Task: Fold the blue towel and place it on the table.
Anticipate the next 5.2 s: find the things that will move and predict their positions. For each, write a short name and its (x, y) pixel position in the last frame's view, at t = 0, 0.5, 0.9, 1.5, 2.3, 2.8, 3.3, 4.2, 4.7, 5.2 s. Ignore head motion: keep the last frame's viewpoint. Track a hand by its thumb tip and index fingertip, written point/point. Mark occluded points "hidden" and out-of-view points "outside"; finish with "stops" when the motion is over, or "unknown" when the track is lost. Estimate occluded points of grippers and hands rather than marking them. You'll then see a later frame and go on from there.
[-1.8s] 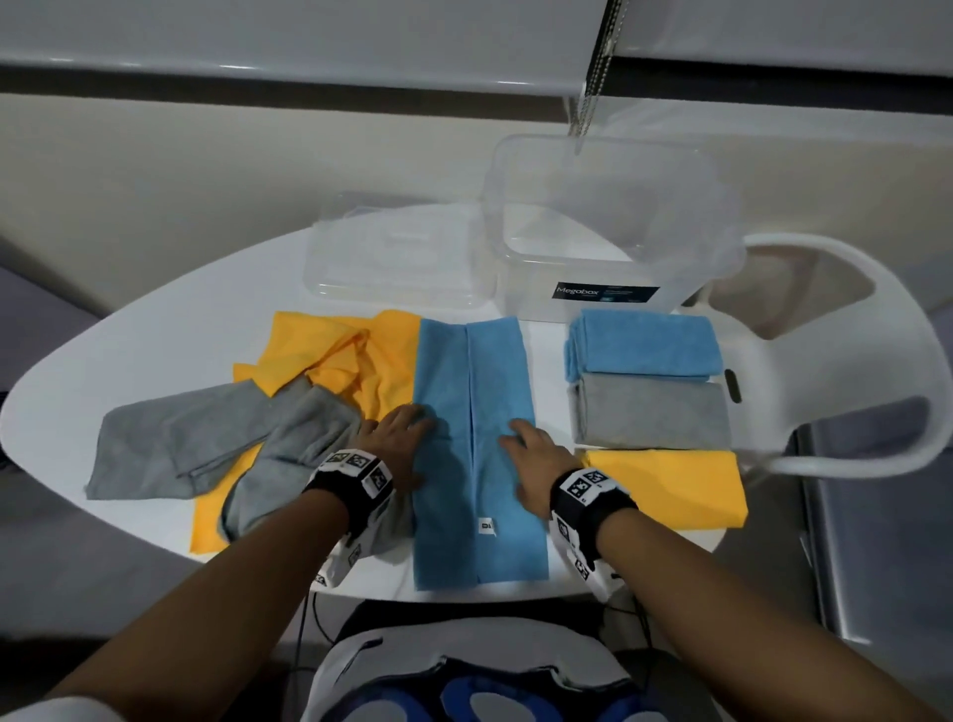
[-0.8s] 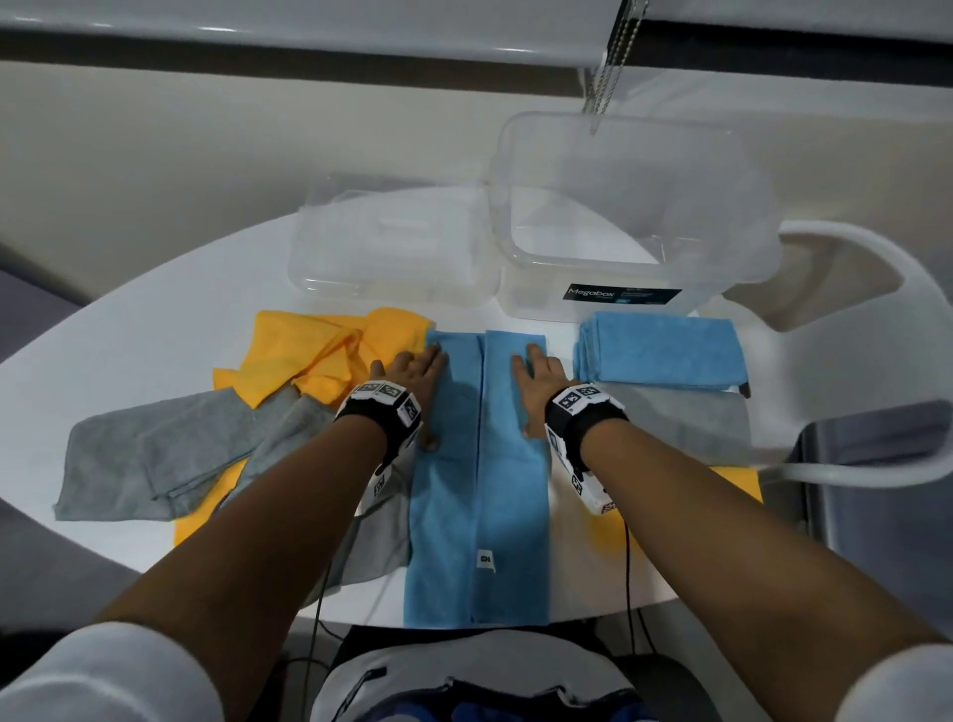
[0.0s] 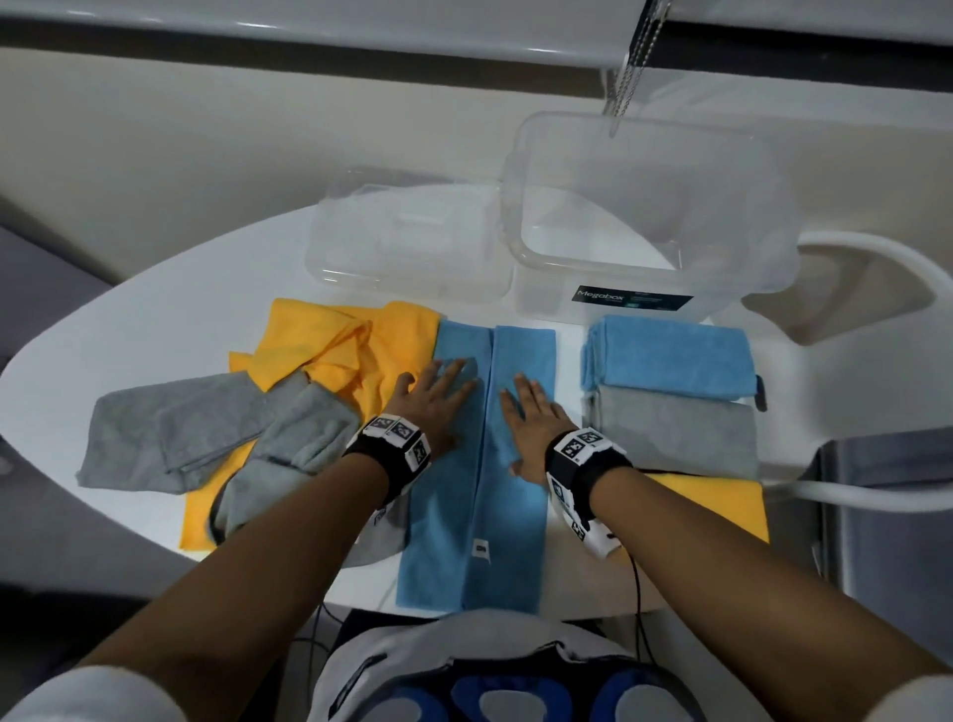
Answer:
blue towel: (479, 464) (479, 469) (477, 477) (483, 469) (483, 438) (484, 428) (485, 428) (488, 441) stops
left hand: (464, 437)/(474, 377) (392, 542)/(396, 502) (394, 613)/(429, 574) (422, 544)/(424, 541) (434, 472)/(433, 467) (438, 450)/(443, 439) (439, 450)/(443, 434) (429, 524)/(454, 482) (442, 445)/(437, 441) (444, 448)/(443, 420)
right hand: (510, 469)/(505, 390) (521, 570)/(506, 550) (521, 654)/(503, 571) (515, 573)/(515, 559) (527, 496)/(523, 479) (525, 474)/(530, 457) (499, 506)/(487, 467) (522, 528)/(496, 488) (543, 478)/(541, 460) (504, 486)/(502, 437)

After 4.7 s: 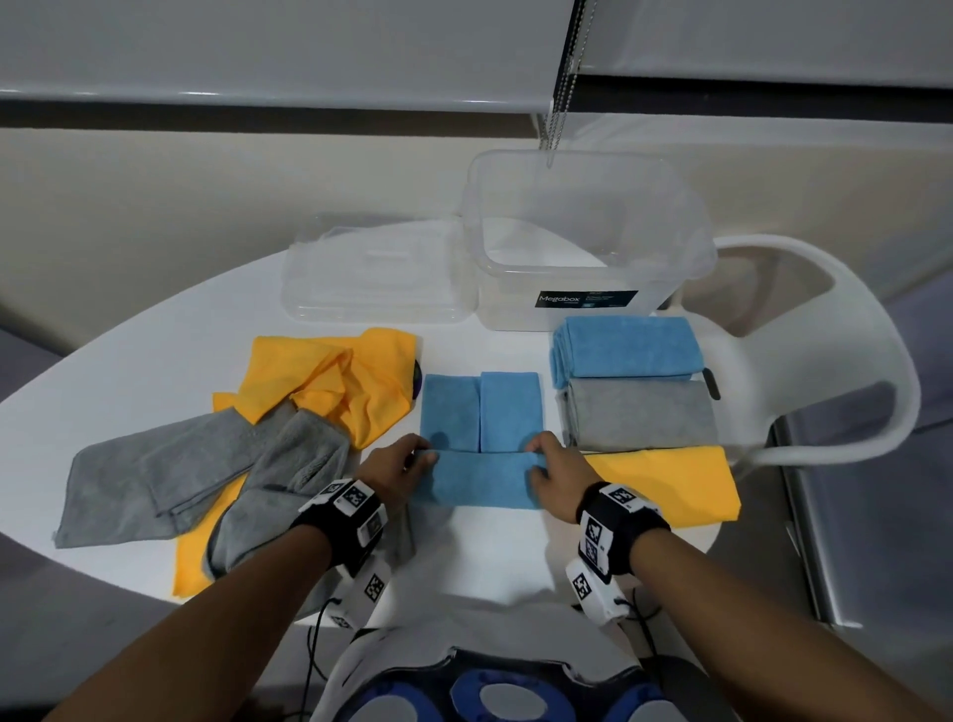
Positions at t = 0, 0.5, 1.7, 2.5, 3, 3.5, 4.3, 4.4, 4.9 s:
blue towel: (479, 442) (479, 435) (482, 441) (480, 457) (482, 459) (474, 455) (481, 454) (482, 453) (478, 464)
left hand: (434, 450)/(429, 450) (436, 455)/(431, 430) (436, 516)/(444, 479) (435, 426)/(425, 436) (460, 432)/(449, 426) (457, 421)/(454, 417) (475, 461)/(466, 414) (475, 461)/(466, 415) (450, 441)/(454, 425)
right hand: (532, 468)/(528, 453) (498, 478)/(489, 434) (531, 495)/(504, 450) (528, 447)/(516, 424) (500, 446)/(490, 423) (501, 446)/(481, 404) (490, 472)/(496, 416) (490, 468)/(495, 417) (508, 451)/(489, 427)

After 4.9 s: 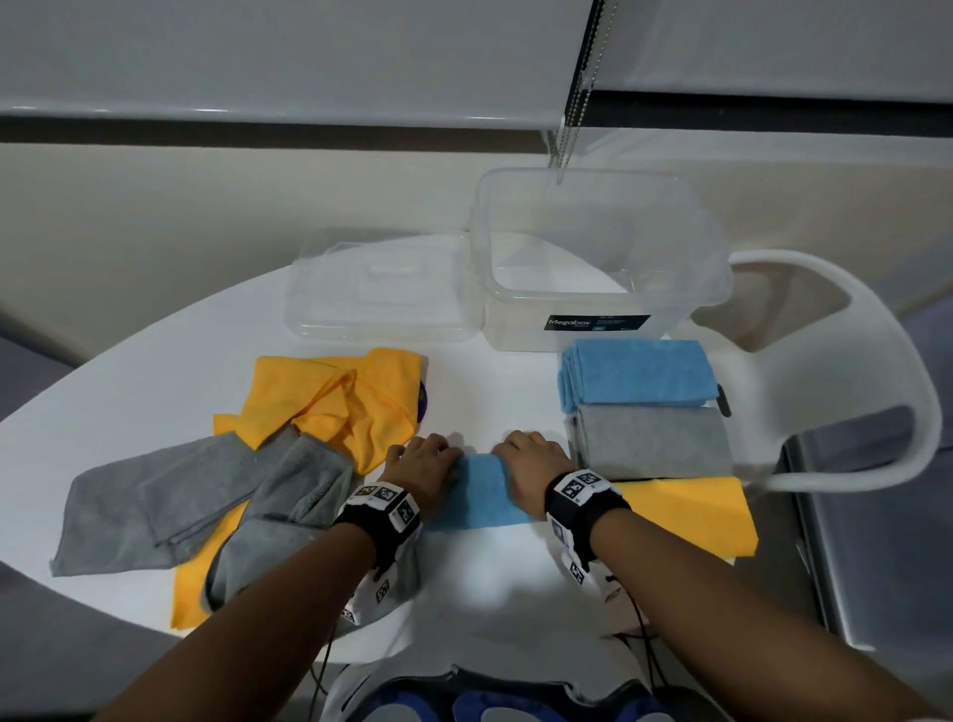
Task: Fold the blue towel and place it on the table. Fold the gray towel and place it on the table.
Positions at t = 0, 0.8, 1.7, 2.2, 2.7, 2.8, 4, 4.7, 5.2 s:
blue towel: (484, 491) (470, 517) (639, 409) (747, 334) (754, 337) (742, 342) (616, 398) stops
gray towel: (286, 515) (286, 515) hidden hidden hidden hidden (340, 540) (419, 455) (446, 406)
left hand: (456, 468)/(460, 450) (455, 495)/(439, 469) (535, 367)/(536, 354) (598, 353)/(576, 335) (606, 376)/(605, 344) (602, 378)/(600, 344) (354, 537)/(344, 511) (382, 436)/(379, 397) (445, 408)/(432, 363)
right hand: (515, 479)/(495, 452) (506, 498)/(500, 477) (630, 391)/(636, 366) (701, 347)/(727, 321) (675, 372)/(675, 339) (672, 376)/(670, 344) (390, 546)/(378, 491) (418, 355)/(399, 349) (443, 365)/(438, 336)

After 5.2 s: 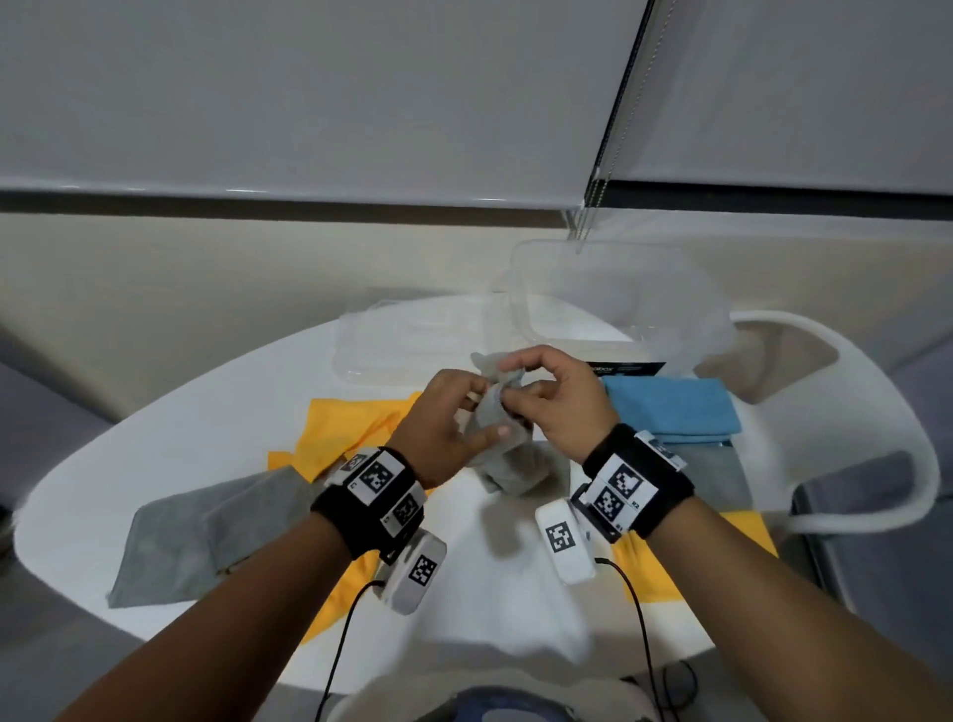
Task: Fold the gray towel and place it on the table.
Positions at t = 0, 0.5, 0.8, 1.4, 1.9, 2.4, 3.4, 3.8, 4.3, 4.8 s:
gray towel: (506, 432) (483, 439) (461, 436) (451, 394) (463, 436) (461, 520) (449, 515) stops
left hand: (511, 430)/(492, 396) (432, 387)/(464, 386) (371, 350)/(414, 341) (302, 290)/(323, 293) (277, 285)/(283, 304) (347, 432)/(326, 395) (357, 537)/(348, 523) (343, 597)/(331, 549) (325, 588)/(326, 575) (302, 608)/(311, 615)
right hand: (506, 395)/(504, 370) (482, 403)/(508, 398) (539, 382)/(525, 380) (624, 340)/(607, 334) (654, 310)/(652, 305) (558, 433)/(549, 405) (564, 626)/(543, 585) (549, 592)/(545, 584) (576, 603)/(549, 582) (579, 618)/(561, 617)

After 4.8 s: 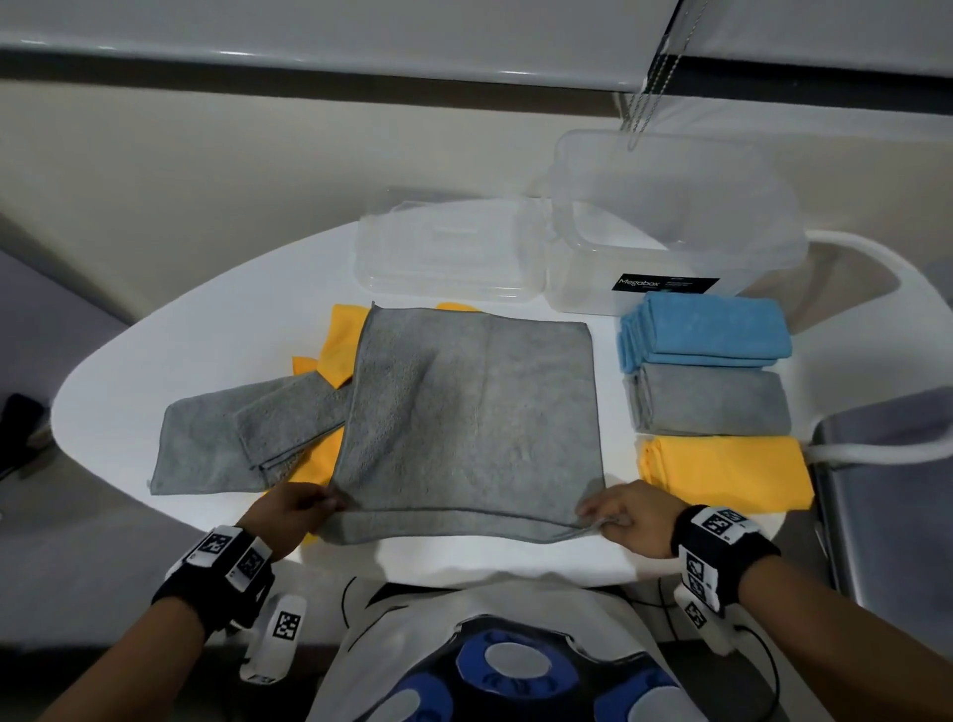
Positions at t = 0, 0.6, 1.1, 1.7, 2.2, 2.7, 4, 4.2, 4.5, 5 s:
gray towel: (471, 424) (474, 418) (483, 418) (483, 415) (485, 415) (484, 415) (493, 428) (491, 429) (491, 429) (488, 444)
left hand: (334, 503)/(343, 510) (341, 504)/(335, 506) (349, 452)/(342, 470) (351, 430)/(345, 437) (353, 432)/(341, 430) (367, 451)/(369, 439) (399, 333)/(407, 308) (400, 327)/(405, 303) (399, 330)/(406, 325) (381, 392)/(381, 398)
right hand: (603, 526)/(584, 524) (603, 497)/(606, 506) (613, 474)/(602, 469) (610, 462)/(613, 457) (607, 461)/(610, 435) (575, 493)/(562, 464) (589, 378)/(580, 349) (591, 379)/(577, 337) (599, 360)/(586, 358) (604, 430)/(597, 425)

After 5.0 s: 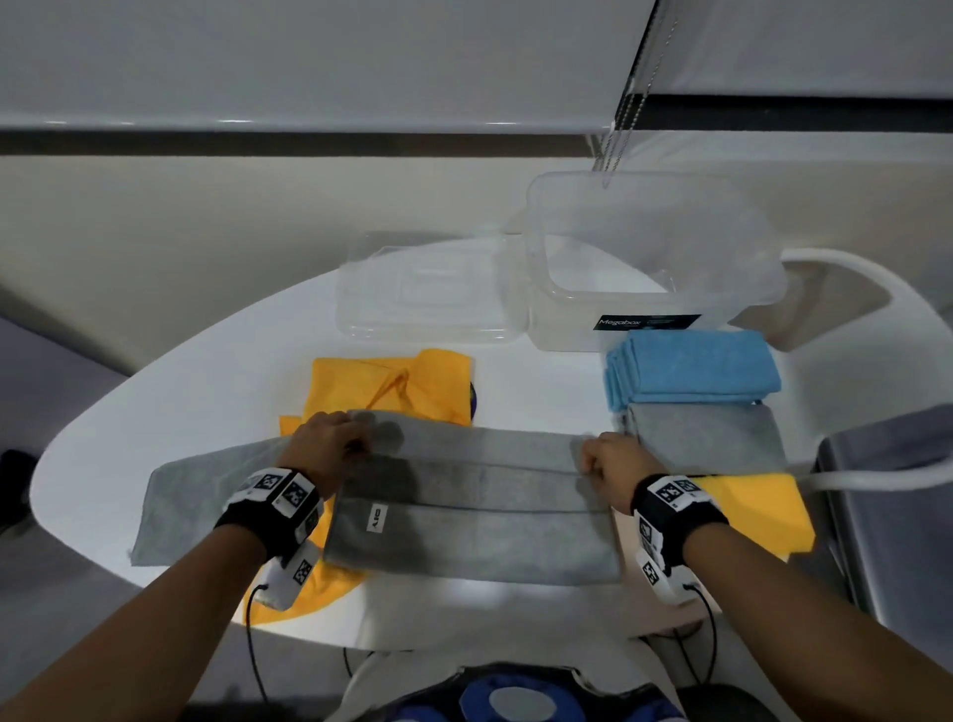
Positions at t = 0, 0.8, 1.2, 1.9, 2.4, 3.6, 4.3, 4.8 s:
gray towel: (474, 499) (474, 509) (474, 511) (474, 511) (500, 485) (532, 468) (527, 474) (528, 476)
left hand: (360, 452)/(362, 456) (359, 488)/(358, 491) (379, 507)/(387, 481) (360, 495)/(336, 482) (422, 396)/(413, 387) (482, 543)/(477, 534) (465, 511)/(460, 516) (461, 508)/(455, 493)
right hand: (593, 476)/(586, 471) (582, 505)/(578, 505) (571, 524)/(563, 517) (568, 531)/(559, 491) (567, 565)/(570, 519) (598, 568)/(581, 564) (583, 516)/(583, 504) (589, 526)/(590, 488)

